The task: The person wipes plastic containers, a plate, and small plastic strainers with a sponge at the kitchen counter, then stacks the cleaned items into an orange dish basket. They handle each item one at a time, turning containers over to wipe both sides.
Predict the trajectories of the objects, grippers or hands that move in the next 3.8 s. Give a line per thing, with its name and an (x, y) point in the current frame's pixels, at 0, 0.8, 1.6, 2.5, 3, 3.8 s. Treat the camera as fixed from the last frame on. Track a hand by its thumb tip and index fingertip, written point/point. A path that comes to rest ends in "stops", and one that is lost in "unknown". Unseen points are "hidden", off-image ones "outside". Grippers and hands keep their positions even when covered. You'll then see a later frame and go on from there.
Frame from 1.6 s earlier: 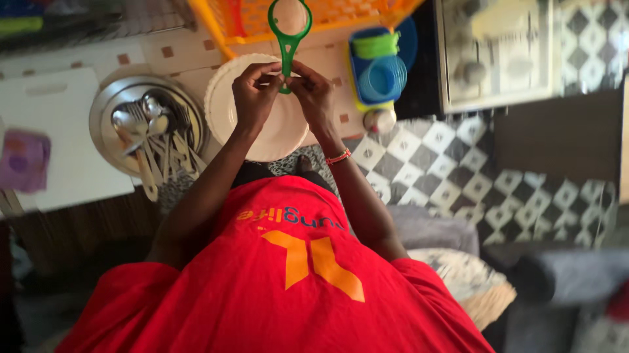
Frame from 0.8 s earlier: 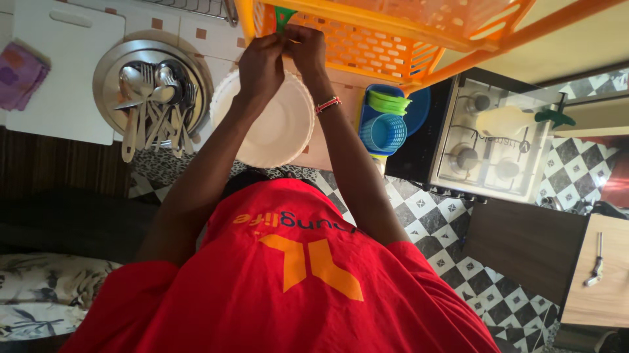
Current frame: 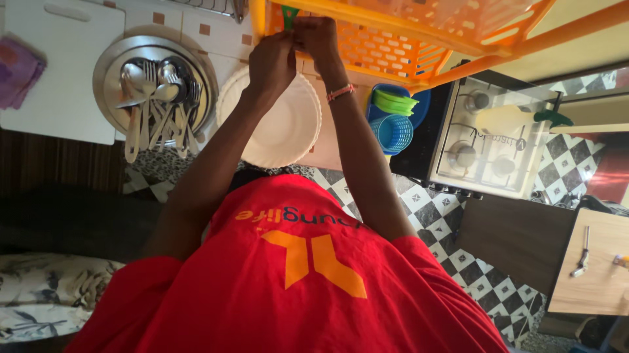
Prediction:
left hand: (289, 52)/(295, 43) (290, 55)/(299, 44) (293, 61)/(300, 50) (273, 78)/(273, 70) (212, 130)/(211, 125) (18, 201)/(11, 196)
right hand: (285, 19)/(283, 17) (290, 11)/(292, 9) (290, 24)/(297, 4) (321, 65)/(324, 58) (252, 109)/(249, 101) (42, 151)/(33, 143)

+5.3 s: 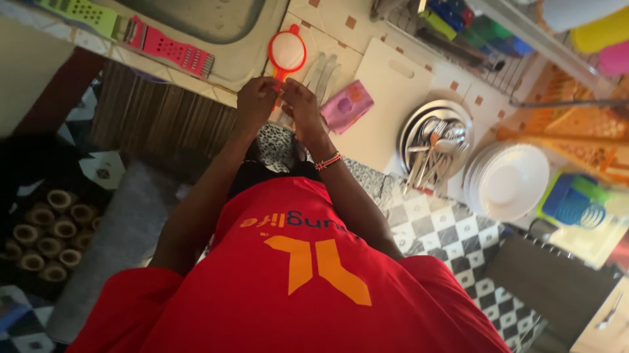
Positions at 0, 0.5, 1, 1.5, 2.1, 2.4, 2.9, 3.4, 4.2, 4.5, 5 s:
yellow plastic strainer: hidden hidden (287, 78) (263, 50) (255, 42) (289, 58) (382, 109) (449, 175) (503, 226) (522, 232) (554, 204)
red plastic strainer: (286, 57) (292, 62) (300, 66) (283, 60) (294, 58) (301, 71) stops
left hand: (274, 85)/(276, 77) (273, 88)/(279, 83) (286, 82)/(288, 74) (260, 67)/(261, 59) (252, 66)/(251, 57) (274, 83)/(274, 73) (352, 122)/(356, 115) (420, 177)/(424, 174) (475, 216)/(477, 214) (494, 227)/(496, 225) (521, 208)/(523, 204)
right hand: (283, 87)/(283, 75) (285, 95)/(292, 80) (287, 88)/(297, 74) (292, 87)/(298, 74) (274, 89)/(277, 72) (279, 95)/(284, 82) (356, 135)/(358, 129) (417, 189)/(420, 184) (470, 227)/(472, 224) (491, 235)/(491, 232) (522, 219)/(524, 210)

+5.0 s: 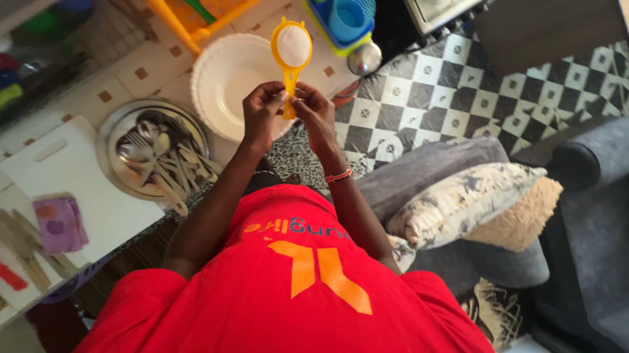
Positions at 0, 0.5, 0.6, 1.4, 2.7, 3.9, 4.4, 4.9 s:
yellow plastic strainer: (292, 56) outside outside outside outside outside hidden hidden
left hand: (282, 93)/(283, 86) (241, 42)/(234, 28) (230, 35)/(221, 18) (205, 14)/(205, 3) (216, 24)/(204, 6) (188, 208)/(180, 206) (154, 302)/(146, 301) (100, 330)/(93, 329)
right hand: (295, 99)/(294, 86) (246, 42)/(245, 25) (236, 29)/(233, 15) outside outside (186, 151)/(173, 154) (127, 250)/(118, 251) (36, 281)/(27, 281)

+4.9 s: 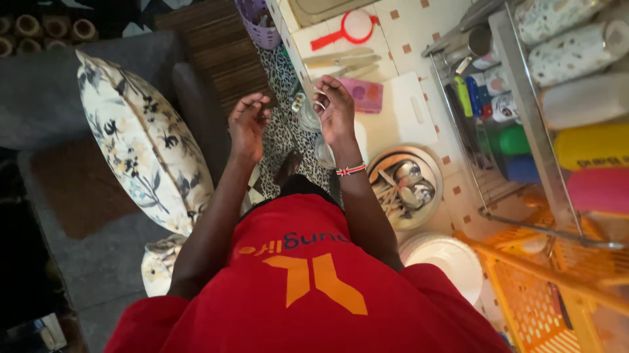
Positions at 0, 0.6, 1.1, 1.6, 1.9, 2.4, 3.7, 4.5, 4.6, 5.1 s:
red plastic strainer: (351, 29) (351, 29) (351, 29) (349, 39) (350, 38) (368, 37) (393, 225) (385, 330) (395, 340) (442, 338)
left hand: (256, 105)/(258, 99) (304, 29)/(309, 25) (328, 4)/(333, 2) (332, 37)/(340, 35) (335, 39)/(344, 38) (344, 44)/(350, 39) (369, 208)/(377, 210) (380, 311)/(381, 317) (389, 322)/(390, 327) (427, 323)/(431, 328)
right hand: (325, 84)/(325, 75) (375, 44)/(375, 38) (362, 41)/(366, 39) (345, 47)/(352, 47) (338, 46)/(351, 44) (347, 43)/(359, 41) (368, 217)/(375, 223) (368, 318)/(369, 323) (379, 329)/(380, 333) (424, 336)/(428, 337)

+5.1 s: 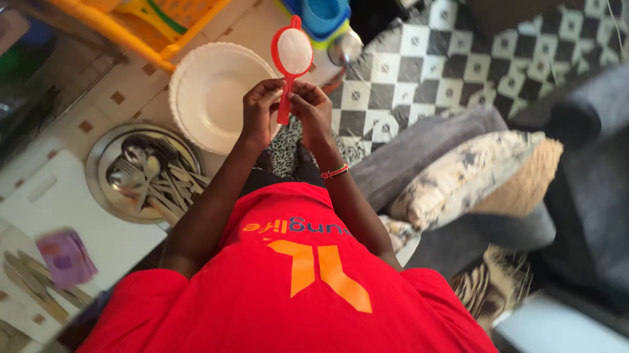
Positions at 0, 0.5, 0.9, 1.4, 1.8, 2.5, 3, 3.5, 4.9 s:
red plastic strainer: (292, 61) (228, 33) (156, 6) (149, 11) (150, 16) (151, 14) (154, 23) stops
left hand: (279, 91)/(283, 84) (242, 66)/(236, 55) (193, 38)/(174, 26) (169, 4)/outside (161, 7)/outside (161, 8)/outside (175, 32)/(146, 11) (229, 61)/(192, 33) outside
right hand: (292, 93)/(294, 84) (259, 67)/(251, 57) (188, 34)/(173, 20) (140, 4)/outside (140, 17)/(131, 1) (144, 3)/outside (181, 43)/(163, 23) (199, 25)/(181, 12) outside

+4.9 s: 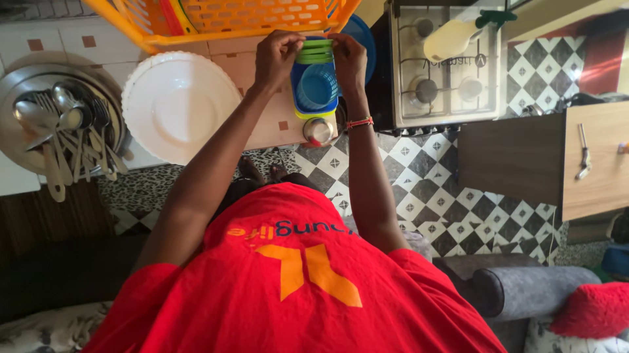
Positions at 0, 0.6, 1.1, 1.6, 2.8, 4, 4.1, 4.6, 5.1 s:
green plastic lid: (316, 43) (314, 47) (317, 42) (305, 26) outside outside stops
green plastic lid: (316, 49) (314, 52) (317, 47) (306, 31) (179, 27) outside outside outside outside
pale green plastic lid: (316, 54) (314, 57) (317, 51) (306, 36) (176, 25) (194, 36) (191, 43) (197, 42) (217, 2)
green plastic lid: (316, 60) (314, 61) (317, 55) (308, 43) (154, 15) (161, 15) (159, 23) (159, 22) (170, 18)
left hand: (303, 40)/(303, 35) (299, 65)/(303, 39) (306, 63)/(305, 38) (295, 51)/(288, 24) (172, 22)/(163, 19) (173, 24)/(169, 23) (171, 29)/(166, 28) (156, 33)/(162, 25) (155, 21)/(151, 6)
right hand: (334, 39)/(329, 34) (322, 59)/(321, 32) (327, 58)/(327, 34) (324, 42)/(325, 18) outside outside outside outside outside

